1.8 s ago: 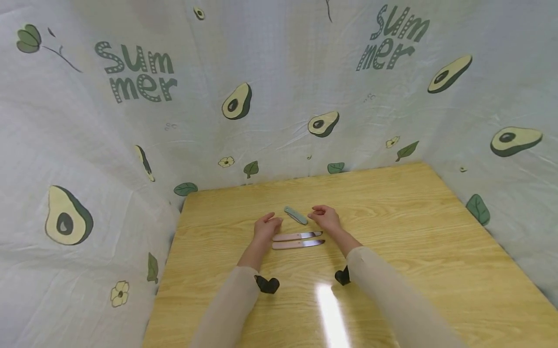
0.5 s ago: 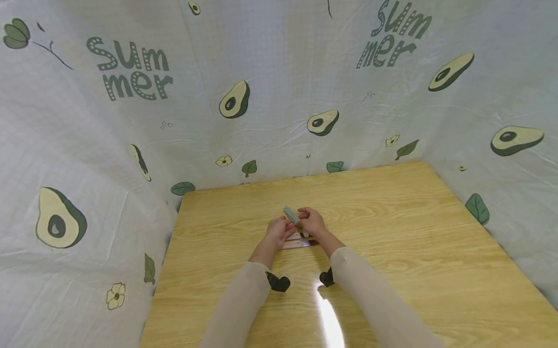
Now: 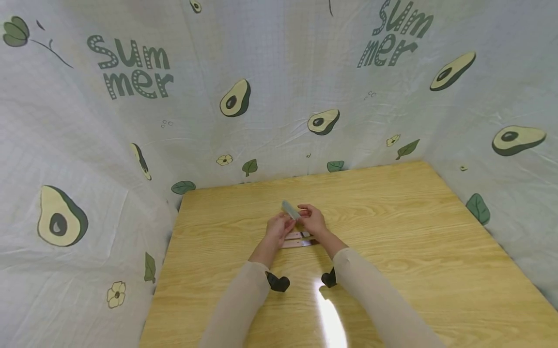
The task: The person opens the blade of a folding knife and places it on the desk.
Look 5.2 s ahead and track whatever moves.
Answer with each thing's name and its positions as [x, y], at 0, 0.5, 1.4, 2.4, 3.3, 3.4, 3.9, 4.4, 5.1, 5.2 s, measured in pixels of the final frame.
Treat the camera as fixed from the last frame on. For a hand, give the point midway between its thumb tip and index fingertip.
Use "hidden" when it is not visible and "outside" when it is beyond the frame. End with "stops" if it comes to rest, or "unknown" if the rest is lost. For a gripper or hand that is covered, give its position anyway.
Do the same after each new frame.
green folding knife: [291, 211] [291, 212] [290, 220] [295, 224] [297, 228] [297, 228] [298, 228] [299, 230] [300, 236] [300, 236]
left hand: [289, 215] [290, 215] [284, 219] [295, 223] [298, 228] [297, 227] [293, 222] [294, 228] [292, 235] [294, 236]
right hand: [299, 214] [298, 218] [300, 223] [304, 217] [298, 222] [297, 222] [298, 225] [300, 226] [298, 232] [297, 232]

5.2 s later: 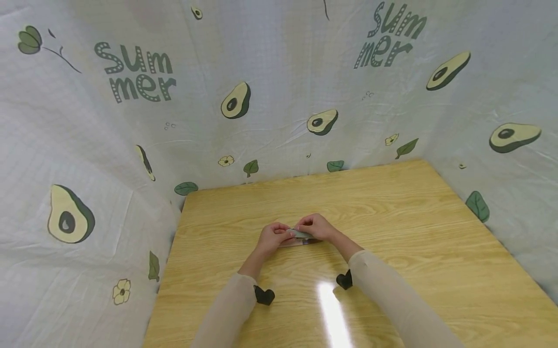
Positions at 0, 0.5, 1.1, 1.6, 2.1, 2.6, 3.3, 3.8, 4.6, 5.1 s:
green folding knife: [300, 234] [298, 232] [298, 233] [301, 234] [306, 249] [305, 241] [301, 233] [300, 227] [300, 242] [299, 252]
left hand: [294, 234] [293, 233] [294, 236] [292, 238] [293, 247] [288, 243] [278, 238] [275, 235] [278, 247] [273, 250]
right hand: [298, 231] [298, 228] [296, 228] [297, 223] [302, 236] [307, 223] [322, 223] [323, 226] [327, 237] [328, 241]

